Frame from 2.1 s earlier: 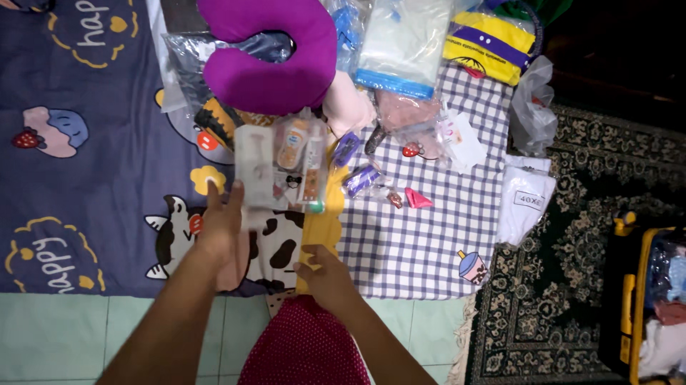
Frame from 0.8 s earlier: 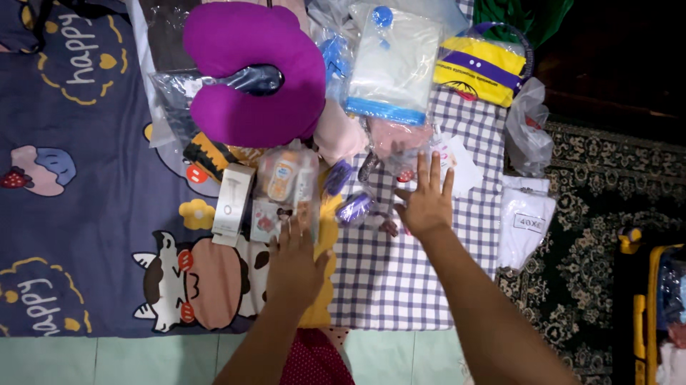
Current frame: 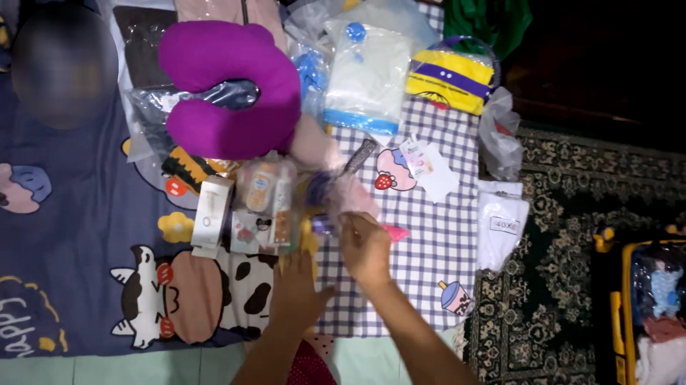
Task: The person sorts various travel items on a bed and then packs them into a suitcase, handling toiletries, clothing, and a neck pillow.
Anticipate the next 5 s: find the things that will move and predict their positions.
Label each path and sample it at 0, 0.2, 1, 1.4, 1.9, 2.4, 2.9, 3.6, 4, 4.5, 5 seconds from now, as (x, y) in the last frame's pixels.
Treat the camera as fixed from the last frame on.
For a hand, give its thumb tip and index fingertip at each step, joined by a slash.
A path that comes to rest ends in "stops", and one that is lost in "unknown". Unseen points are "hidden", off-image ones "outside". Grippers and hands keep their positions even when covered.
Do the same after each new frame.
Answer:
pink cloth in clear plastic bag: (352, 201) (327, 217) (307, 258) (315, 296) (287, 286) (305, 365) outside hidden hidden outside hidden
left hand: (335, 286)/(306, 248) (337, 321)/(299, 262) (260, 233)/(284, 234) (264, 247)/(284, 255) (254, 259)/(256, 259) (160, 221)/(207, 255) unknown
right hand: (347, 223)/(340, 220) (346, 217)/(336, 211) (380, 227)/(406, 177) (344, 245)/(339, 242) (331, 272)/(360, 221) outside/(382, 376) unknown

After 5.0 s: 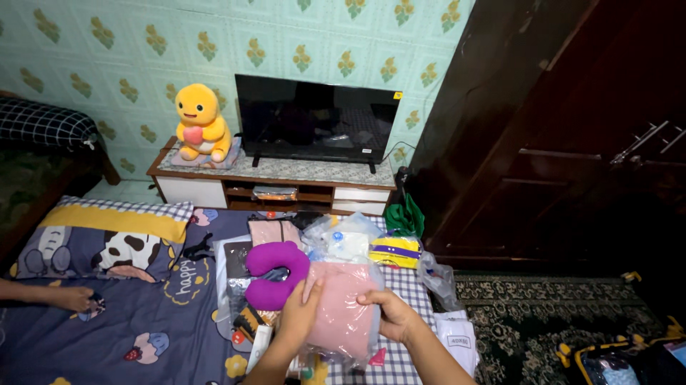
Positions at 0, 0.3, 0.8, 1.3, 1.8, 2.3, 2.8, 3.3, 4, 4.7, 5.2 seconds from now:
pink cloth in clear plastic bag: (341, 308) (343, 292) (343, 315) (333, 331) (325, 346) (328, 332) (330, 359) (327, 373) (324, 369) (320, 373) (325, 305)
left hand: (321, 281)/(306, 271) (323, 267)/(310, 258) (323, 285)/(311, 288) (321, 316)/(321, 310) (312, 331)/(307, 319) (304, 308)/(300, 307) (316, 352)/(318, 339) (313, 377)/(316, 357) (311, 366)/(304, 352) (308, 380)/(292, 348) (311, 300)/(304, 288)
right hand: (361, 299)/(348, 288) (362, 275)/(354, 272) (362, 289)/(347, 291) (354, 315)/(345, 312) (347, 341)/(342, 326) (344, 340)/(348, 304) (346, 364)/(346, 337) (346, 384)/(345, 361) (343, 375)/(344, 345) outside/(353, 364) (346, 317)/(351, 279)

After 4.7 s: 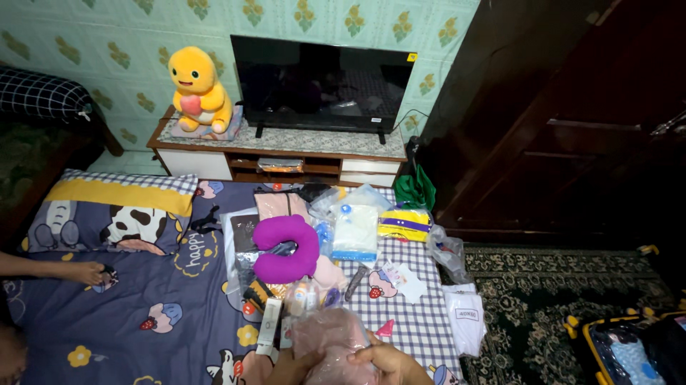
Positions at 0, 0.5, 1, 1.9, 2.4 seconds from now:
pink cloth in clear plastic bag: (332, 346) (337, 282) (343, 294) (347, 289) (341, 312)
left hand: (321, 353)/(304, 322) (323, 279)/(315, 265) (326, 266)/(320, 261) (330, 284)/(326, 273) (324, 291)/(317, 283)
right hand: (357, 358)/(365, 337) (360, 296)/(363, 256) (359, 274)/(362, 245) (388, 266)/(376, 266) (369, 293)/(365, 288)

